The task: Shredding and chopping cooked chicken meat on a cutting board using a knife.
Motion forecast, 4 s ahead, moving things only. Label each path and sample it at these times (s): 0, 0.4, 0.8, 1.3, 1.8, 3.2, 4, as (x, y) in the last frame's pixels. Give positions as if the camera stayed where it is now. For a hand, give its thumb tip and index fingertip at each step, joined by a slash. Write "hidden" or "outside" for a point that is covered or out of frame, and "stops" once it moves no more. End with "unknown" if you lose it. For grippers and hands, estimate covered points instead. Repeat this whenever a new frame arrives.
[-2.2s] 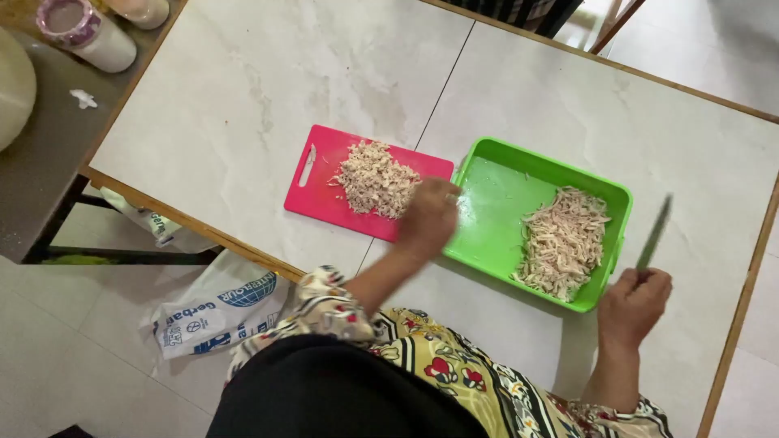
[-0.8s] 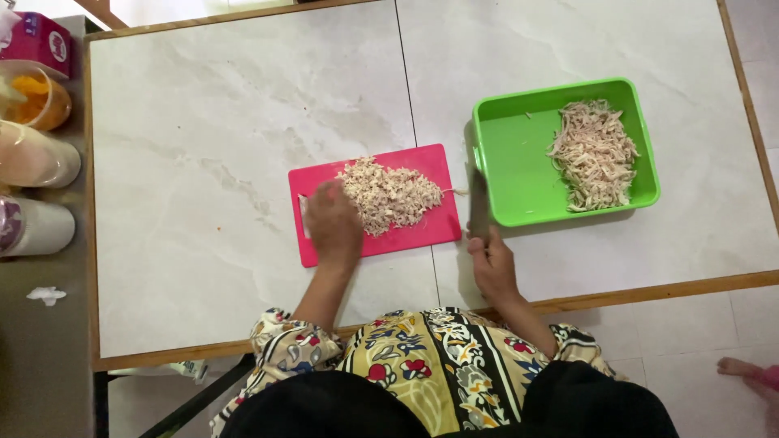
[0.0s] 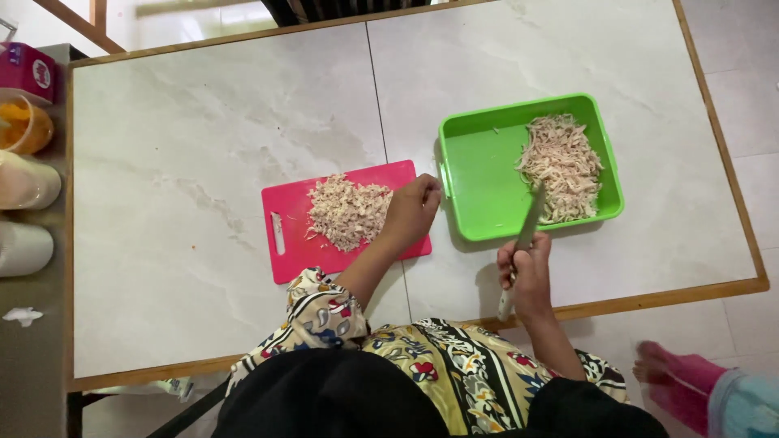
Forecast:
white-handled kitchen knife: (522, 247) (549, 230) (567, 229) (412, 256) (379, 254) (368, 242) (379, 250)
left hand: (439, 195)/(439, 191) (530, 198)/(525, 193) (542, 199)/(538, 194) (382, 240)/(384, 240) (343, 221)/(345, 219) (342, 215)/(346, 217) (334, 215)/(343, 205)
right hand: (517, 250)/(523, 238) (552, 224)/(532, 197) (568, 220)/(545, 194) (405, 252)/(392, 229) (365, 236)/(362, 217) (360, 231)/(352, 211) (365, 226)/(366, 199)

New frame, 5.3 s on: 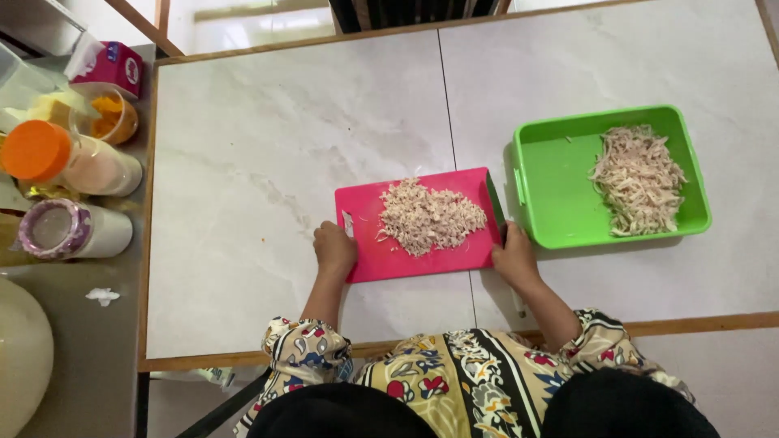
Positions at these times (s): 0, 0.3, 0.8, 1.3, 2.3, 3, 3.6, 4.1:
pink cutting board: (420, 225) (419, 228) (413, 234) (499, 187) (592, 178) (667, 167) (469, 204) (402, 225)
white-handled kitchen knife: (504, 237) (507, 243) (506, 245) (620, 205) (594, 218) (636, 211) (625, 223) (598, 229)
pile of finely chopped chicken: (427, 217) (428, 220) (420, 226) (506, 173) (575, 169) (575, 185) stops
left hand: (344, 243)/(332, 232) (343, 246)/(332, 235) (331, 245)/(337, 244) (412, 182)/(416, 191) (552, 169)/(534, 170) (601, 163)/(581, 163) (350, 231)/(353, 239) (324, 230)/(331, 233)
right hand: (493, 251)/(500, 227) (494, 258)/(494, 228) (491, 259)/(489, 234) (596, 209)/(594, 186) (591, 207)/(578, 204) (629, 207)/(621, 207) (624, 215)/(612, 212) (602, 219)/(591, 224)

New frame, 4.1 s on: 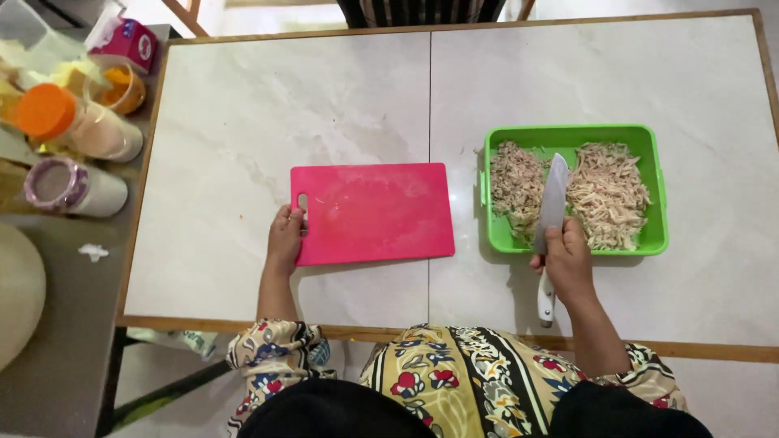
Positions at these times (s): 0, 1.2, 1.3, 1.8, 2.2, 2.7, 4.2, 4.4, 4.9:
pink cutting board: (372, 213) (430, 215) stops
white-handled kitchen knife: (550, 235) (722, 244) (718, 246) (713, 243) (713, 240) (707, 245) (722, 202) (729, 210) (734, 230)
green plastic tray: (575, 190) (603, 195) (599, 197) (593, 195) stops
handful of shredded chicken: hidden hidden hidden hidden hidden hidden (636, 197) (649, 199) (656, 197)
left hand: (298, 209)/(305, 213) (357, 219)/(353, 212) (393, 179)/(394, 158) (464, 151)/(473, 148) (558, 134)/(560, 132) (646, 254)/(656, 191) (637, 223)/(645, 195) (652, 220)/(658, 192) (675, 213)/(676, 183)
right hand: (554, 226)/(545, 230) (691, 240)/(724, 237) (686, 242)/(718, 238) (682, 240)/(711, 236) (686, 240)/(710, 235) (682, 246)/(704, 237) (703, 189)/(705, 197) (702, 204)/(718, 207) (738, 221)/(734, 221)

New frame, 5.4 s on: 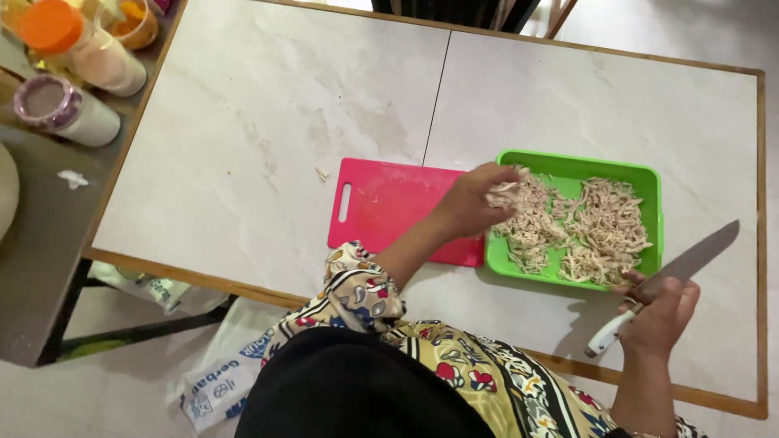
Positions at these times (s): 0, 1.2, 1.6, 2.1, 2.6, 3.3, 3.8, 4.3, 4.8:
white-handled kitchen knife: (660, 286) (473, 236) (480, 244) (471, 255) (461, 230) (477, 218) (506, 228) (503, 235) (497, 230)
handful of shredded chicken: (505, 195) (426, 204) (419, 207) (419, 207) (429, 210) (422, 208) (422, 208) (422, 208) (429, 203)
small scrap of chicken: (321, 174) (321, 174) (323, 174) (396, 183) hidden hidden hidden hidden hidden
left hand: (512, 208)/(522, 184) (433, 208)/(437, 205) (309, 177)/(324, 167) (388, 189)/(387, 187) (445, 189)/(443, 180) (449, 211)/(465, 196) (460, 258)/(461, 255) (452, 258)/(450, 264) (423, 210)/(427, 202)
right hand: (668, 282)/(668, 278) (465, 244)/(477, 234) (470, 247)/(478, 241) (468, 264)/(471, 251) (459, 240)/(462, 222) (467, 228)/(479, 208) (494, 241)/(513, 223) (495, 246)/(508, 227) (491, 244)/(505, 223)

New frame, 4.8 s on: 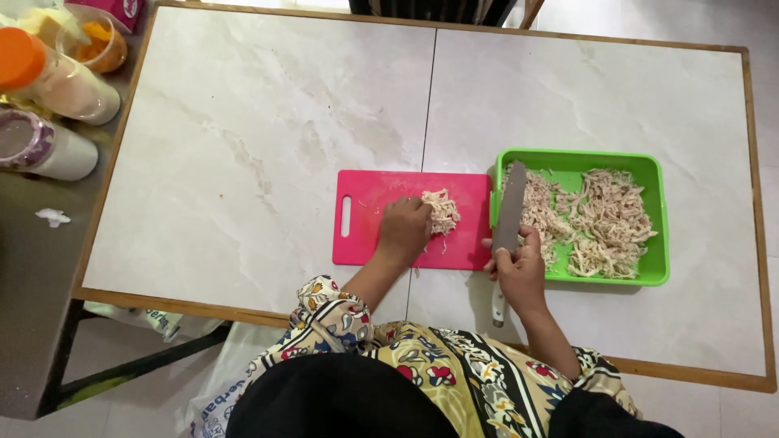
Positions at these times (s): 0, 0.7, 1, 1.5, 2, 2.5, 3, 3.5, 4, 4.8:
white-handled kitchen knife: (506, 238) (511, 243) (505, 244) (478, 252) (461, 252) (464, 252) (467, 251) (471, 251) (466, 244) (466, 245)
left hand: (427, 220)/(429, 212) (473, 275)/(472, 280) (461, 281)/(460, 285) (438, 233)/(431, 217) (415, 239)/(414, 195) (417, 273)/(414, 277) (417, 225)/(415, 221) (464, 236)/(435, 191) (440, 233)/(443, 205) (444, 243)/(442, 207)
right hand: (502, 253)/(514, 231) (505, 256)/(515, 236) (500, 256)/(509, 236) (474, 259)/(480, 237) (459, 267)/(460, 244) (465, 262)/(467, 238) (469, 261)/(470, 237) (469, 262)/(475, 241) (461, 261)/(462, 235) (468, 258)/(470, 232)

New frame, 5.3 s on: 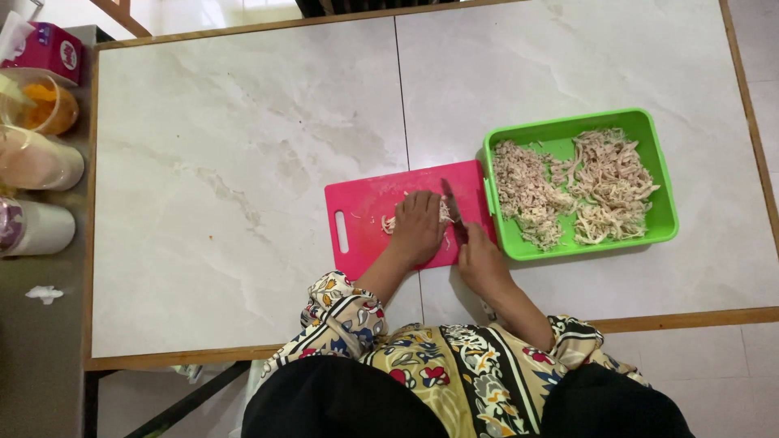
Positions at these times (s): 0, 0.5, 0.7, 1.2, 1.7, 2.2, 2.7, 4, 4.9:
right hand: (465, 249)/(464, 225) (463, 262)/(466, 242) (462, 269)/(464, 249) (465, 267)/(466, 249) (467, 261)/(469, 242) (458, 260)/(458, 240) (455, 258)/(459, 238) (457, 271)/(459, 250) (458, 269)/(458, 253)

